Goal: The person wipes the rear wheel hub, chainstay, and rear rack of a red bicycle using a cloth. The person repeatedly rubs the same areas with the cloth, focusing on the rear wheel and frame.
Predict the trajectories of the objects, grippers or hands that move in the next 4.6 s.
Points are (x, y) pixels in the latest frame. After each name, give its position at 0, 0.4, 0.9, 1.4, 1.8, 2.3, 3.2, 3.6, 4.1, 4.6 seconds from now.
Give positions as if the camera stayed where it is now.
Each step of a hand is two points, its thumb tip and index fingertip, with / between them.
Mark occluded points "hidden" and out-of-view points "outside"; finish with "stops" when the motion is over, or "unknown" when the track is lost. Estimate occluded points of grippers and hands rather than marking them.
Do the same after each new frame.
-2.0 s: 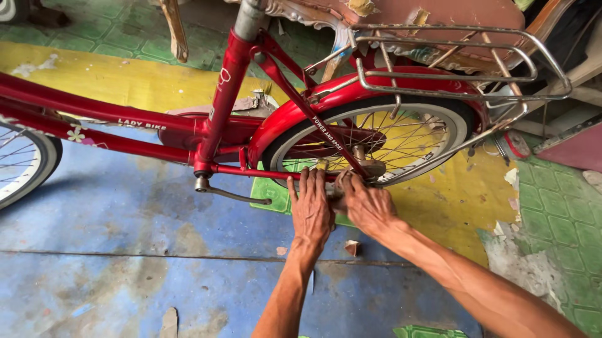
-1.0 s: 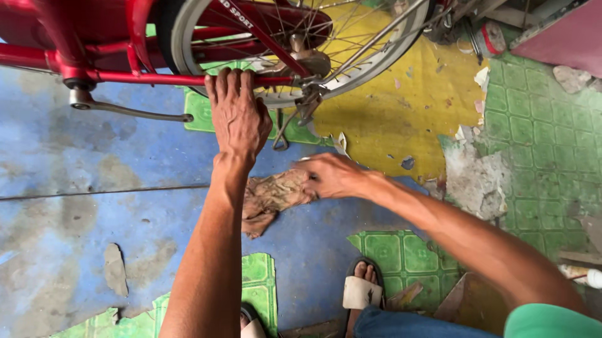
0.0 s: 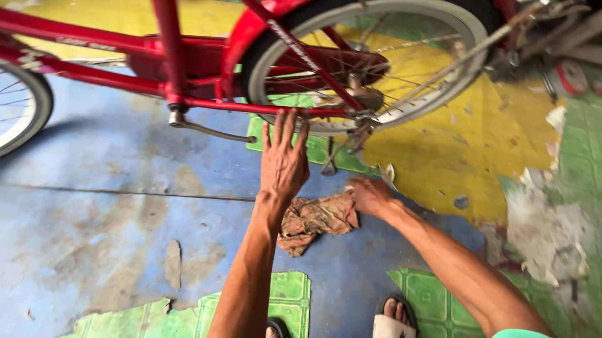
small reddish-brown piece of sandpaper: (349, 189) (350, 185) (344, 159) (317, 142) (310, 137) (301, 123) hidden hidden hidden hidden
left hand: (298, 150)/(305, 120) (303, 175)/(307, 158) (332, 161)/(342, 148) (314, 147)/(312, 149) (310, 141)/(309, 143) (305, 126)/(305, 125) (323, 99)/(323, 99) (323, 99)/(323, 103) (323, 99)/(319, 103) (323, 98)/(317, 97)
right hand: (348, 199)/(343, 176) (353, 186)/(348, 181) (354, 159)/(343, 158) (329, 142)/(326, 141) (314, 143)/(315, 133) (333, 145)/(335, 138) (389, 95)/(381, 105) stops

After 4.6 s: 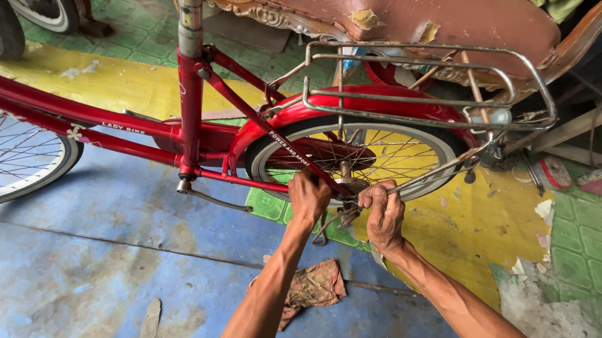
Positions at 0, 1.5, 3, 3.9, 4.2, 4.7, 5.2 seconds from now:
left hand: (321, 180)/(316, 177) (321, 184)/(322, 182) (318, 180)/(320, 174) (321, 181)/(323, 181) (321, 180)/(323, 182) (322, 184)/(326, 177) (308, 182)/(305, 184)

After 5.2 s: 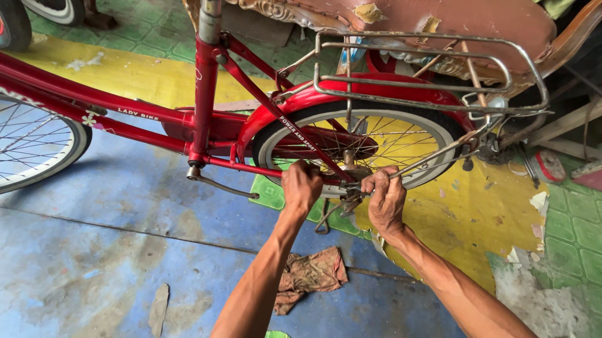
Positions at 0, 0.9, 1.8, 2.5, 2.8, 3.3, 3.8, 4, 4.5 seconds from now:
dirty pinkish-brown cloth rag: (311, 275) (311, 275) (311, 275) (311, 275) (311, 275) (302, 274) (310, 279) (326, 209) (292, 190)
left hand: (312, 171)/(309, 172) (325, 172)/(319, 165) (325, 177)/(325, 175) (320, 185)/(322, 184) (329, 259)/(329, 259) (329, 280)/(322, 253) (307, 227)/(309, 236) (310, 190)/(309, 178) (309, 185)/(312, 171)

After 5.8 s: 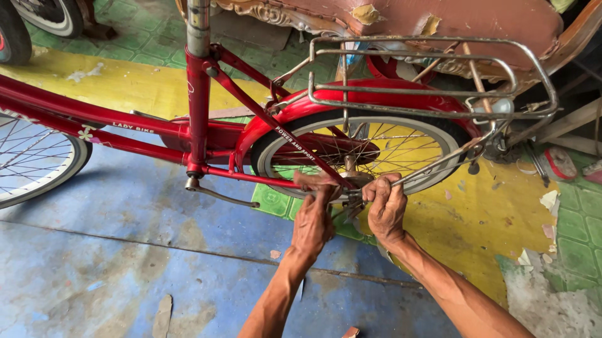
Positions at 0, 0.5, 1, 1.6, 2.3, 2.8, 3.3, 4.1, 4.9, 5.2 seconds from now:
dirty pinkish-brown cloth rag: (318, 188) (282, 268) (287, 278) (286, 275) (300, 287) stops
small reddish-brown piece of sandpaper: (351, 332) (351, 332) (351, 332) (348, 299) (345, 258) (345, 231) (341, 182) (356, 179) hidden hidden
left hand: (326, 215)/(329, 184) (317, 259)/(322, 242) (315, 298)/(317, 282) (320, 292)/(322, 288) (324, 235)/(336, 255) (341, 235)/(339, 240) (330, 185)/(328, 181) (338, 175)/(339, 171) (334, 161)/(324, 159) (340, 166)/(335, 162)
right hand: (380, 180)/(378, 184) (379, 177)/(377, 181) (367, 250)/(367, 242) (335, 328)/(344, 324) (355, 255)/(356, 254) (348, 235)/(346, 235) (375, 202)/(379, 185) (368, 200)/(371, 167) (346, 185)/(346, 175) (348, 179)/(347, 171)

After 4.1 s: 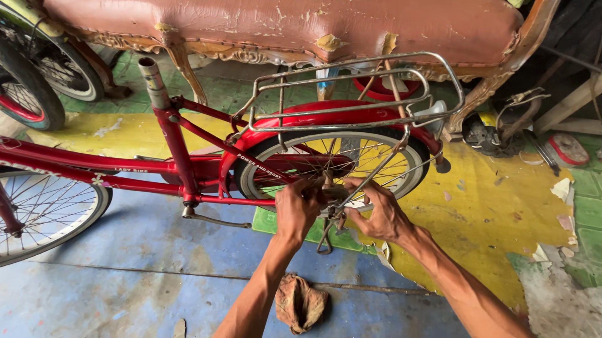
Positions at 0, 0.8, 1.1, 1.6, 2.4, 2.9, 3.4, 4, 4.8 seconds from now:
left hand: (317, 190)/(319, 186) (317, 178)/(309, 178) (320, 181)/(317, 179) (323, 189)/(321, 186) (317, 191)/(317, 194) (320, 193)/(321, 194) (322, 190)/(323, 189) (320, 194)/(319, 195) (322, 190)/(322, 188)
right hand: (349, 211)/(346, 179) (326, 199)/(325, 189) (328, 193)/(325, 186) (330, 195)/(328, 186) (334, 209)/(333, 190) stops

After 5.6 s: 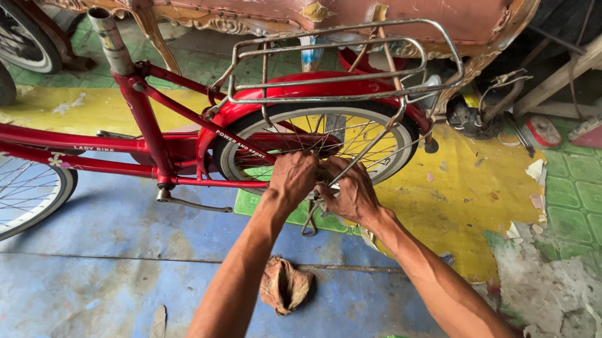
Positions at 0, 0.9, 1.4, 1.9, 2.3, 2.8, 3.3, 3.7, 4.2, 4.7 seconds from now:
right hand: (321, 187)/(319, 167) (321, 187)/(326, 157) stops

